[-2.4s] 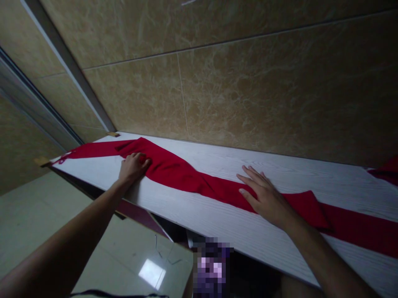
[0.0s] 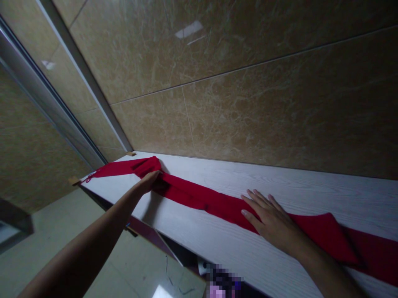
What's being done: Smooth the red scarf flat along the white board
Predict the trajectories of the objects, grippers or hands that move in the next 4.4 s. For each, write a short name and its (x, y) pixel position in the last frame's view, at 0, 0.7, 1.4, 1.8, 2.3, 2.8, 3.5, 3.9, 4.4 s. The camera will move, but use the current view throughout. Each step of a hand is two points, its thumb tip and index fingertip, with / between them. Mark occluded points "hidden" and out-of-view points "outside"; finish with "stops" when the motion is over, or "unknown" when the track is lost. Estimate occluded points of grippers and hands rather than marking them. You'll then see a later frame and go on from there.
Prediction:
long red scarf: (215, 203) (213, 204) (215, 205) (219, 205) (224, 209) (226, 208) (241, 211) (239, 213) (227, 207)
right hand: (243, 212)/(241, 197) (246, 218)/(245, 199) (246, 218)/(246, 198) (246, 218)/(246, 198) (237, 214)/(235, 194) (227, 217)/(227, 196) (346, 226)/(336, 223) (306, 200)/(324, 222) (309, 197)/(315, 219)

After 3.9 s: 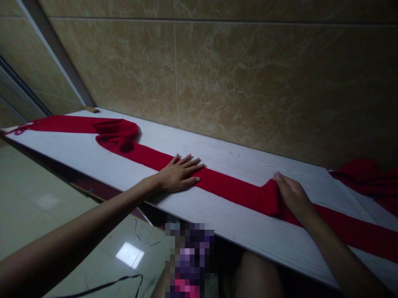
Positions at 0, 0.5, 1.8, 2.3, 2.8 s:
long red scarf: (215, 182) (205, 175) (220, 187) stops
right hand: (274, 172)/(278, 190) (278, 169)/(274, 187) (307, 159)/(289, 165) unknown

